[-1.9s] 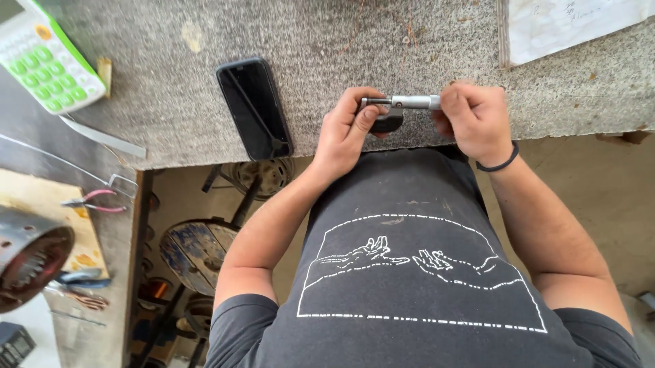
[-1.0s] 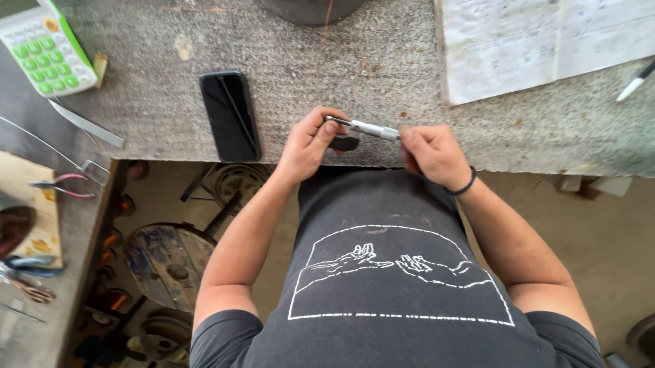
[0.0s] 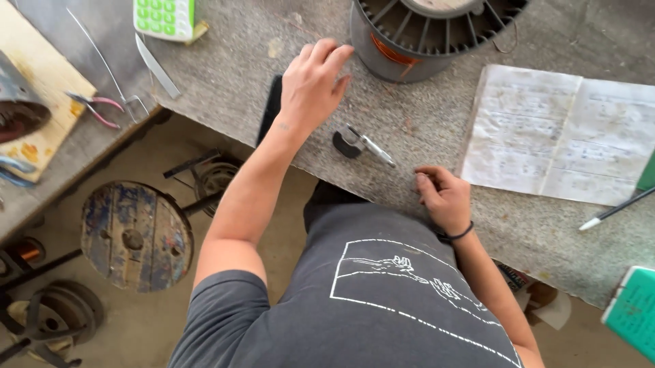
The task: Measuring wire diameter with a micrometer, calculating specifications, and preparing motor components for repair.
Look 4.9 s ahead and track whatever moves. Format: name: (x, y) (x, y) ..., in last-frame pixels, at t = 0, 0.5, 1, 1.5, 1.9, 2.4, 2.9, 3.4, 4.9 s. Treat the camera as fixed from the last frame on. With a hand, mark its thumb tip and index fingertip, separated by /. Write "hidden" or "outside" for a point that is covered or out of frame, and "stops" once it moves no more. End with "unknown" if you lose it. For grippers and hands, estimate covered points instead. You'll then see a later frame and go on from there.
black pen with white cap: (623, 205) (623, 205) (623, 205) (623, 205) (623, 205) (623, 205) (623, 205) (594, 208) (631, 201)
left hand: (346, 74)/(347, 52) outside unknown
right hand: (421, 176)/(417, 174) (430, 166)/(429, 166) (437, 168)/(434, 165) (519, 194)/(533, 177) (527, 205)/(533, 188) (589, 221)/(609, 201) (603, 224)/(589, 216) (592, 221)/(583, 210) (610, 204)/(637, 194)

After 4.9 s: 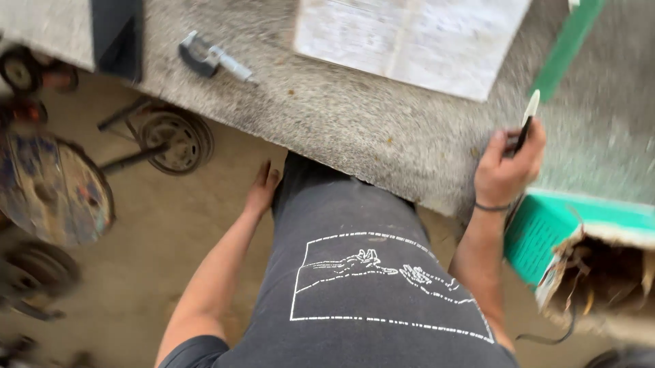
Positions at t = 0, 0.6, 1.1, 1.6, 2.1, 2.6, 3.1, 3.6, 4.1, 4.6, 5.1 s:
green and white calculator: outside outside outside outside outside (336, 46) outside outside outside outside outside
black pen with white cap: (525, 128) (528, 100) (524, 106) (519, 112) (515, 118) stops
left hand: (274, 171)/(269, 160) (241, 188)/(254, 181) outside outside outside (336, 107)/(318, 27) (494, 1)/outside outside outside outside outside
right hand: (504, 132)/(529, 119) (521, 124)/(537, 108) (376, 155)/(384, 148) (390, 243)/(402, 244) (431, 193)/(439, 186) (396, 77)/(418, 47) outside (482, 6)/outside (504, 1)/outside (524, 17)/(518, 20) (520, 12)/(516, 11)

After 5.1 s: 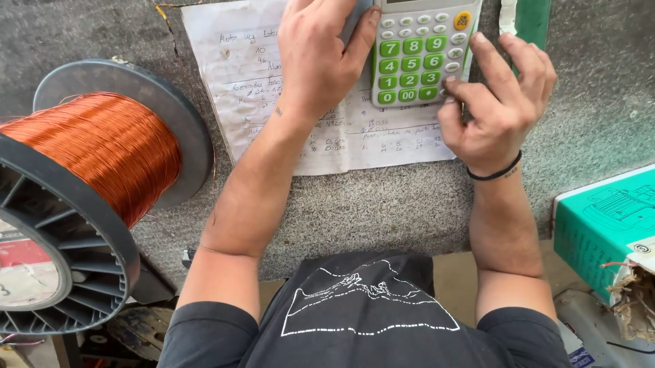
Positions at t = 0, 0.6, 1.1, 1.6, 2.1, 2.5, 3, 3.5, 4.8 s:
left hand: (371, 11)/(361, 12) (369, 13)/(364, 0) (370, 13)/outside (370, 13)/outside (370, 11)/outside (369, 11)/(362, 2) (369, 10)/(361, 3) (369, 12)/(361, 4) (369, 6)/outside
right hand: (455, 88)/(449, 81) (405, 116)/(423, 62) (454, 105)/(454, 100) (432, 106)/(455, 64) (438, 96)/(465, 63) (408, 110)/(457, 39) (407, 104)/(457, 41) (403, 112)/(454, 38) (458, 100)/(464, 97)

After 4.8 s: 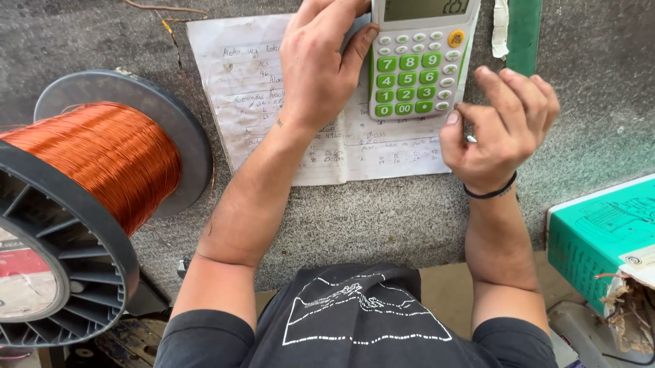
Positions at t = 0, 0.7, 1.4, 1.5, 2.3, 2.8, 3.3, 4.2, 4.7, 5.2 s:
black pen with white cap: hidden (493, 166) (499, 134) (490, 140) (504, 152) (509, 150) (501, 156) (524, 139) (524, 148) (518, 164)
left hand: (371, 24)/(365, 15) (372, 82)/(379, 87) (440, 206)/(447, 205) (438, 204)/(449, 194) (430, 205)/(447, 192) (430, 204)/(443, 193) (431, 206)/(447, 192) (432, 207)/(444, 196) stops
right hand: (455, 114)/(460, 111) (486, 181)/(490, 176) (466, 120)/(448, 105) (458, 125)/(440, 113) (433, 145)/(445, 139) (450, 139)/(450, 132) (437, 144)/(440, 138) (452, 127)/(470, 121) (449, 135)/(468, 130) (479, 146)/(463, 125)

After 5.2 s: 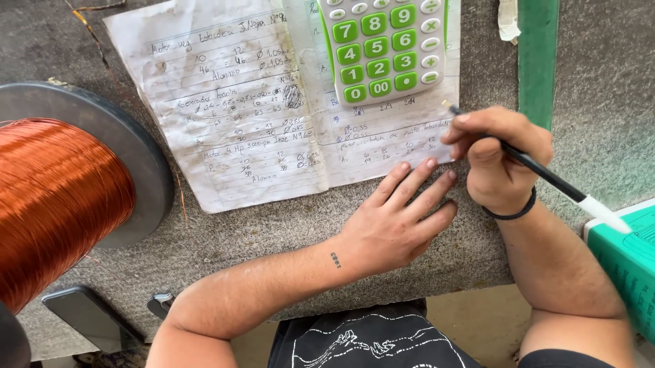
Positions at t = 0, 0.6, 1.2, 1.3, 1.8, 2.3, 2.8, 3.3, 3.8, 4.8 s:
black pen with white cap: (538, 169) (471, 61) (466, 103) (439, 133) (404, 121) (490, 128) (420, 136) (386, 122) (485, 134) (542, 158)
right hand: (485, 148)/(465, 122) (437, 41)/outside (424, 86)/(431, 24) (404, 146)/(401, 83) (370, 154)/(369, 67) (462, 71)/(449, 68) (395, 101)/(379, 86) (359, 107)/(350, 74) (445, 96)/(442, 69) (453, 152)/(482, 140)

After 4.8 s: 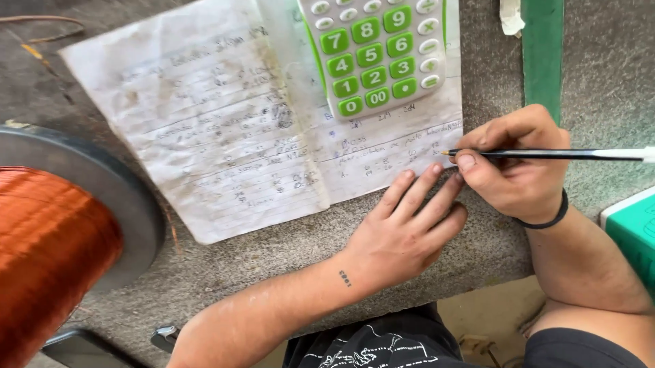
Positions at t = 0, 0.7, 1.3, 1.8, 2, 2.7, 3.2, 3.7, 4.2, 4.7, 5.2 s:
black pen with white cap: (558, 154) (522, 212) (496, 199) (477, 211) (488, 200) (546, 192) (543, 204) (500, 196) (483, 201) (525, 189) (534, 194)
left hand: (446, 227)/(457, 209) (439, 238)/(456, 214) (436, 237)/(458, 213) (454, 261)/(464, 217) (452, 259)/(464, 214) (452, 240)/(466, 208) (452, 238)/(463, 209) (448, 242)/(461, 206) (449, 246)/(462, 214) (449, 245)/(470, 207) (451, 239)/(465, 208)
right hand: (461, 153)/(491, 139) (431, 182)/(447, 193) (401, 179)/(421, 184) (387, 196)/(407, 192) (399, 182)/(417, 181) (435, 166)/(457, 171) (434, 169)/(457, 175) (403, 168)/(424, 171) (390, 187)/(407, 181) (434, 169)/(454, 169) (441, 163)/(463, 171)

